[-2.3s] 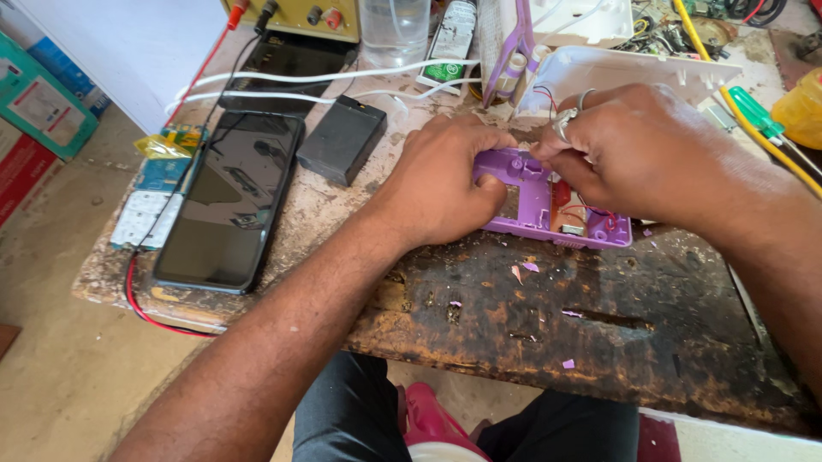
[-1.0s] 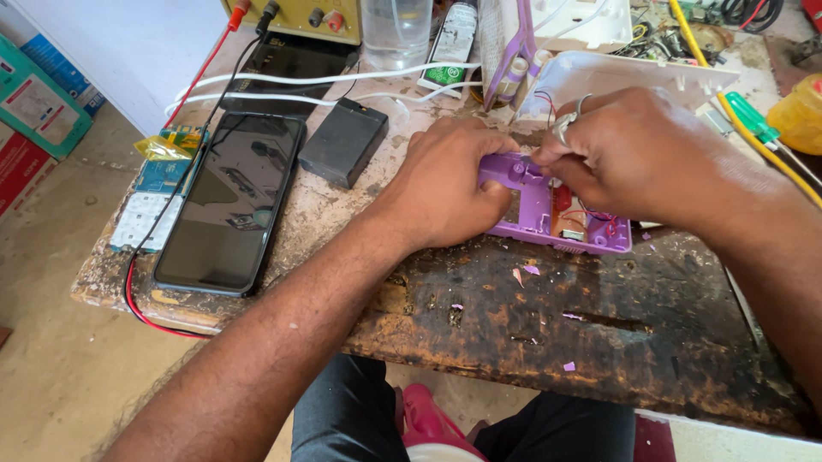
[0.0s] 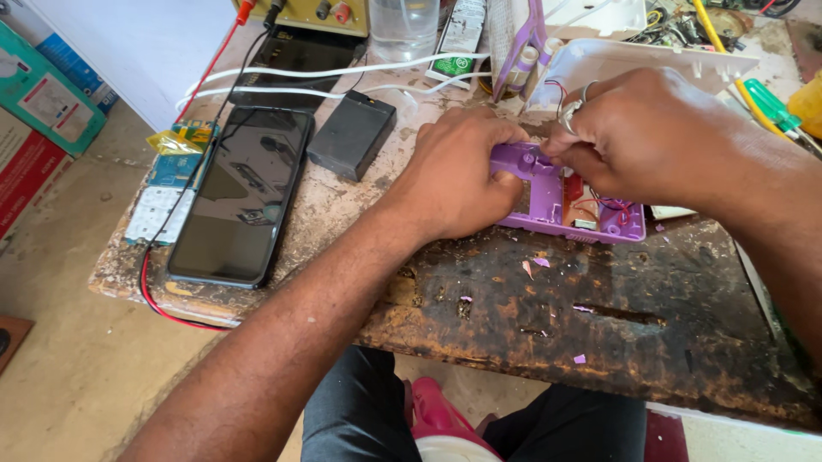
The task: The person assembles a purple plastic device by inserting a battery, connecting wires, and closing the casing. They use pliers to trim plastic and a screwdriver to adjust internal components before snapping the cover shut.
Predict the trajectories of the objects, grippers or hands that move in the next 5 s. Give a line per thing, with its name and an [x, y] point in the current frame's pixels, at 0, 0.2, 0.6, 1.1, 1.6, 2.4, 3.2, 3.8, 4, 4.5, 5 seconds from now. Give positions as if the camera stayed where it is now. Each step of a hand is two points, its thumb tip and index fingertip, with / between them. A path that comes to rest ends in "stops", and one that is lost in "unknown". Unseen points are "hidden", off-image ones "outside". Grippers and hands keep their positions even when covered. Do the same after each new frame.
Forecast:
purple plastic casing: [555, 194] [553, 193] [552, 193] [552, 193] [556, 194] [554, 195] [542, 190] [535, 188] [537, 189] [551, 190] [558, 193]
small metal blade: [536, 141] [537, 142] [541, 146] [538, 142] [543, 146] [537, 145] [501, 136] [493, 139] [491, 138] [496, 139] [502, 140]
left hand: [506, 177]/[519, 148] [501, 177]/[517, 153] [502, 174]/[516, 149] [502, 175]/[517, 146] [504, 177]/[522, 148] [500, 180]/[516, 146] [517, 246]/[466, 79] [511, 242]/[468, 90] [512, 241]/[471, 90] [512, 242]/[478, 92] [516, 240]/[482, 95]
right hand: [564, 162]/[555, 155] [571, 161]/[554, 149] [568, 165]/[567, 156] [566, 168]/[563, 166] [565, 166]/[565, 159] [557, 165]/[582, 173] [525, 155]/[515, 140] [516, 145]/[501, 136] [515, 144]/[501, 133] [516, 145]/[508, 139] [533, 150]/[522, 138]

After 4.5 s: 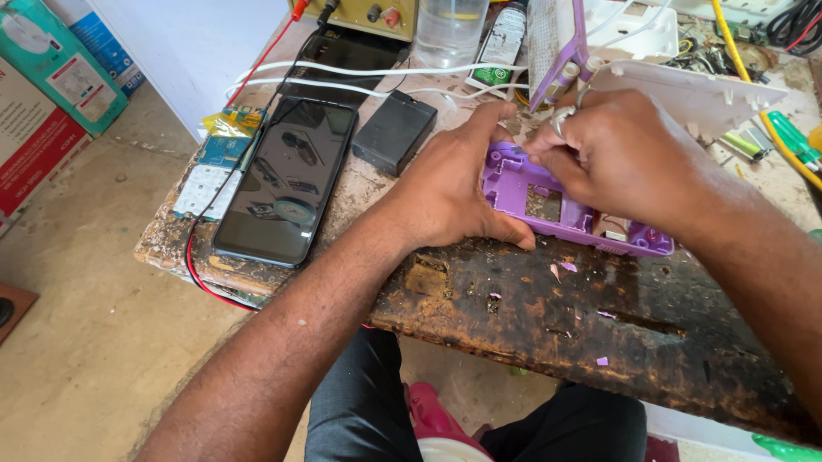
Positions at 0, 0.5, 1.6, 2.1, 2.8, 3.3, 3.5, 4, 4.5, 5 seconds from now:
small metal blade: [520, 150] [525, 151] [525, 151] [523, 149] [532, 151] [522, 148] [526, 153] [558, 130] [528, 150] [533, 152]
left hand: [530, 250]/[507, 103] [534, 249]/[511, 106] [533, 246]/[514, 112] [538, 244]/[518, 120] [532, 247]/[513, 127] [534, 248]/[518, 129] [531, 247]/[512, 126] [535, 246]/[521, 124] [529, 247]/[509, 121] [533, 245]/[512, 118]
right hand: [539, 157]/[531, 151] [555, 163]/[546, 151] [560, 158]/[545, 147] [536, 163]/[559, 162] [552, 156]/[544, 144] [558, 166]/[570, 152] [554, 166]/[560, 158] [577, 134]/[568, 124] [549, 160]/[538, 144] [558, 165]/[544, 152]

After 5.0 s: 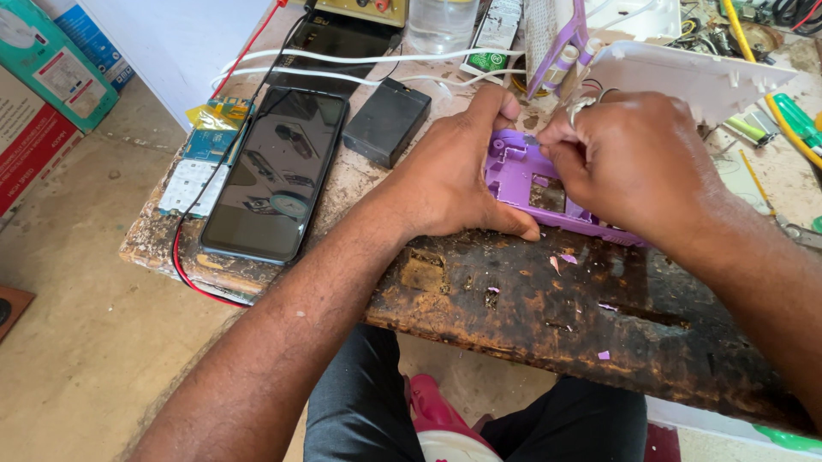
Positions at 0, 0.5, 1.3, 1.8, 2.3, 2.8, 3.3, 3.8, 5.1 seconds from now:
purple plastic casing: [565, 194] [561, 192] [564, 191] [563, 191] [580, 187] [565, 189] [562, 189] [580, 183] [591, 184]
small metal blade: [532, 141] [528, 141] [528, 141] [527, 150] [552, 115] [625, 189] [712, 276] stops
green-handled cutting pliers: [803, 235] [803, 235] [803, 235] [803, 235] [803, 235] [803, 235] [803, 235] hidden [552, 214]
left hand: [532, 236]/[510, 106] [531, 236]/[510, 107] [531, 233]/[512, 108] [533, 234]/[511, 105] [534, 235]/[529, 118] [515, 237]/[513, 143] [517, 243]/[492, 131] [531, 235]/[499, 114] [537, 228]/[505, 119]
right hand: [558, 154]/[543, 141] [555, 154]/[544, 144] [548, 153]/[536, 143] [548, 153]/[532, 139] [569, 117]/[563, 109] [727, 202]/[727, 195] [773, 364]/outside unknown

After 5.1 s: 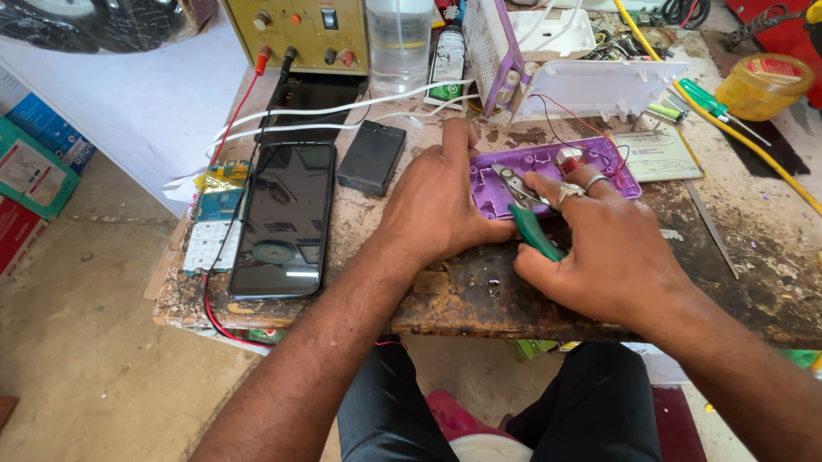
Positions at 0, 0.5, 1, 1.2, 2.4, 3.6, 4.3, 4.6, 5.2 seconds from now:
purple plastic casing: [552, 178] [552, 176] [550, 174] [550, 173] [535, 184] [538, 187] [537, 190] [537, 190] [523, 194]
small metal blade: [670, 235] [670, 235] [670, 235] [670, 235] [670, 235] [665, 324] [505, 155] [496, 157] [496, 167]
green-handled cutting pliers: [527, 208] [526, 207] [517, 211] [514, 209] [732, 190] [719, 159] stops
left hand: [515, 225]/[467, 136] [514, 227]/[468, 140] [512, 215]/[483, 167] [497, 210]/[484, 154] [501, 237]/[476, 162] [501, 243]/[474, 169] [502, 242]/[460, 148] [507, 243]/[465, 140] [505, 243]/[466, 143]
right hand: [524, 254]/[534, 168] [518, 256]/[537, 172] [503, 254]/[528, 181] [487, 248]/[527, 178] [670, 218]/[721, 176] [658, 369]/[664, 315] [513, 163]/[502, 151] [510, 167]/[503, 155] [507, 176]/[518, 172]

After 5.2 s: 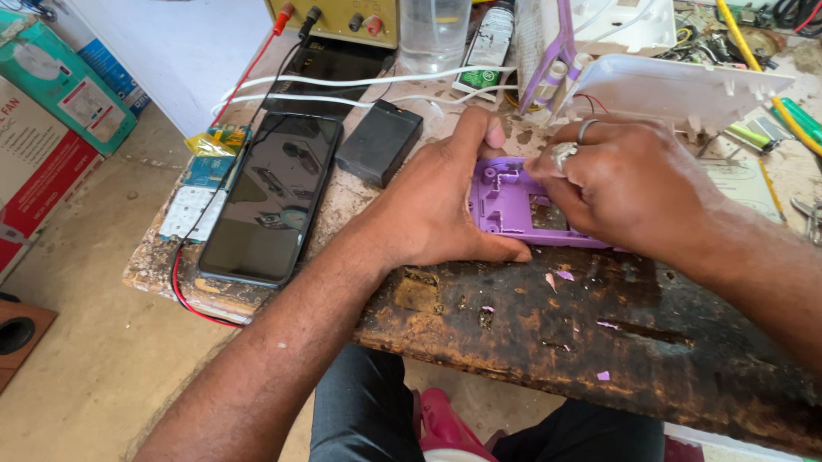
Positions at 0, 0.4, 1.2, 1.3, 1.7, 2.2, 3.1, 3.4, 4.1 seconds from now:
purple plastic casing: [552, 208] [568, 208] [580, 194] [582, 193] [587, 189] stops
small metal blade: [521, 173] [531, 164] [522, 221] [514, 217] [515, 228] [518, 216] [511, 229] [504, 231] [512, 228]
left hand: [522, 258]/[497, 139] [520, 260]/[500, 127] [504, 265]/[520, 107] [504, 265]/[525, 107] [503, 260]/[529, 106] [511, 261]/[539, 112] stops
right hand: [541, 183]/[554, 181] [551, 177]/[545, 160] [539, 234]/[528, 216] [542, 238]/[530, 218] [543, 255]/[527, 232] [547, 241]/[530, 223] [551, 259]/[524, 235] [546, 257]/[517, 238] [552, 248]/[529, 230]

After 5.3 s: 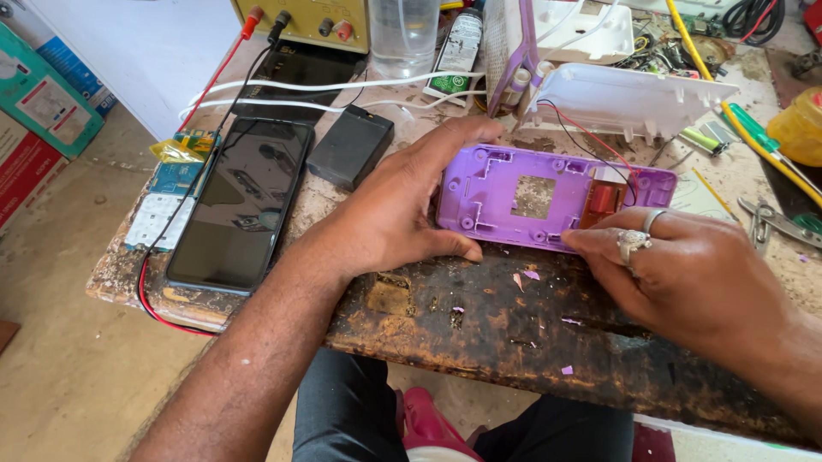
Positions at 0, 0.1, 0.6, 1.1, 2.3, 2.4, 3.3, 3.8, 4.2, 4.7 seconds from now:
left hand: [480, 259]/[502, 124] [482, 259]/[502, 125] [481, 261]/[499, 124] [481, 260]/[497, 122] [482, 258]/[510, 134] [484, 258]/[511, 133] [486, 259]/[512, 131] [490, 256]/[517, 130] stops
right hand: [591, 261]/[580, 243] [589, 262]/[578, 243] [591, 266]/[573, 246] [583, 268]/[579, 255] [603, 261]/[573, 242] [599, 253]/[577, 237] [592, 263]/[569, 242] [596, 273]/[569, 248] [596, 255]/[601, 256] [608, 271]/[571, 248]

